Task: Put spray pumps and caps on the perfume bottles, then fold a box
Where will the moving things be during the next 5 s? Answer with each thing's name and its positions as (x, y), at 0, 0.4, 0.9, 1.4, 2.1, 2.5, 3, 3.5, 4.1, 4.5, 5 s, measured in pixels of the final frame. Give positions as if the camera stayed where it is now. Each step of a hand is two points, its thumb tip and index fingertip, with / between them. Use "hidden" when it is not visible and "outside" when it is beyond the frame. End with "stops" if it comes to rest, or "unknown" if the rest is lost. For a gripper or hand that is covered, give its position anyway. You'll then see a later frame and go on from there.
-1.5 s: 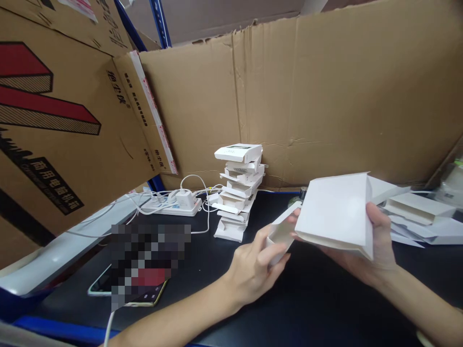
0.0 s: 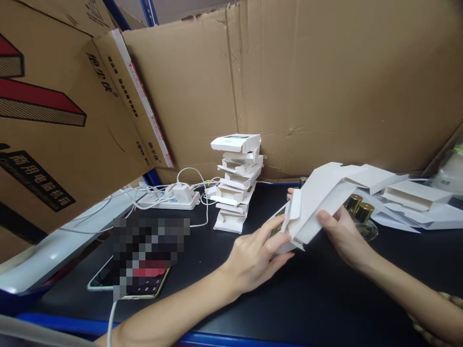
white printed perfume box: (287, 227) (282, 224) (276, 221) (277, 221) (277, 219) (282, 223) (280, 225) (282, 226) (281, 230) (269, 234) (272, 241)
left hand: (291, 252)/(290, 237) (283, 243)/(284, 227) (279, 237)/(288, 220) (279, 237)/(291, 222) (279, 238)/(275, 206) (269, 231)/(272, 204) (264, 227)/(271, 210) (264, 227)/(269, 211) (261, 222)/(266, 207) (258, 204)/(255, 208) (260, 210)/(259, 217)
right hand: (317, 209)/(299, 190) (299, 211)/(309, 193) (294, 213)/(307, 193) (314, 201)/(315, 181) (294, 222)/(289, 193) (288, 225)/(291, 201) (289, 225)/(290, 213) (290, 222)/(287, 217) (294, 223)/(299, 209) (301, 237)/(293, 196) (290, 273)/(274, 211)

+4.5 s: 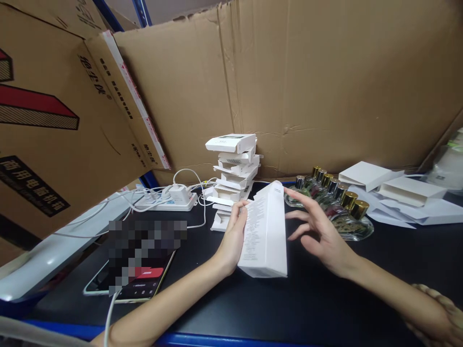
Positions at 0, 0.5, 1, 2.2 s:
white printed perfume box: (264, 234) (268, 240) (271, 227) (271, 225)
left hand: (253, 204)/(251, 208) (256, 210)/(255, 217) (255, 213)/(247, 210) (264, 224)/(248, 199)
right hand: (296, 237)/(288, 196) (285, 272)/(269, 211) (283, 250)/(284, 205) (293, 215)/(296, 194)

